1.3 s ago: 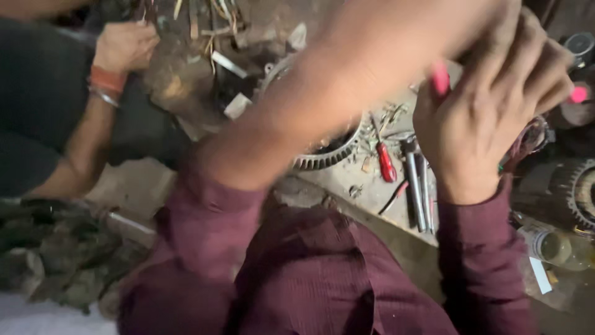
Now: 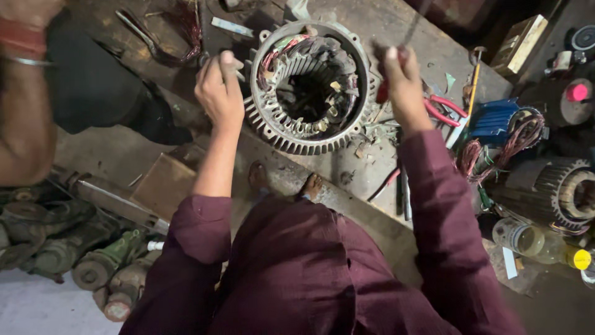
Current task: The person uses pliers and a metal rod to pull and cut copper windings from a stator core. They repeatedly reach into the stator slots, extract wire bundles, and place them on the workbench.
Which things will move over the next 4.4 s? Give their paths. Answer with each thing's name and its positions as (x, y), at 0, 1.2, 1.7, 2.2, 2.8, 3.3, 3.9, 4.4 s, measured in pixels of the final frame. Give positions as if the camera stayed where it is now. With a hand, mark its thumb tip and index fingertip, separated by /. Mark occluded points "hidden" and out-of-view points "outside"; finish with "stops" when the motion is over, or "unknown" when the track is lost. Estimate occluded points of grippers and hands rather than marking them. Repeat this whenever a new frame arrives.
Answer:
long red-handled screwdriver: (394, 67) (358, 116) (326, 163) (363, 144) (359, 145) (358, 162) (368, 122) (362, 144)
right hand: (393, 59)/(387, 60) (398, 135)/(390, 126) (362, 181)/(343, 157) (391, 173)/(397, 157) (372, 176)/(382, 166) (377, 199)/(386, 168) (390, 165)/(386, 136) (387, 190)/(392, 178)

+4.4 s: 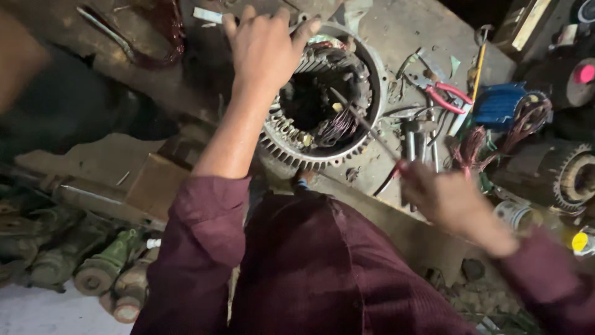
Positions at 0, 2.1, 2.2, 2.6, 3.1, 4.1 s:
red-handled pliers: (437, 90) (437, 90) (437, 90) (437, 90) (437, 90) (445, 104)
long red-handled screwdriver: (387, 149) (370, 184) (375, 181) (369, 186) (350, 170) (395, 172)
gray finned stator housing with copper windings: (318, 93) (316, 97) (324, 95) (317, 100) (314, 100) (311, 119)
left hand: (315, 22)/(285, 24) (318, 24)/(297, 21) (323, 30)/(297, 15) (319, 27)/(287, 24) (317, 28)/(284, 14) (357, 99)/(320, 110)
right hand: (412, 193)/(415, 179) (400, 204)/(375, 183) (401, 209)/(392, 181) (382, 217)/(388, 208) (340, 185)/(353, 186) (439, 115)/(456, 103)

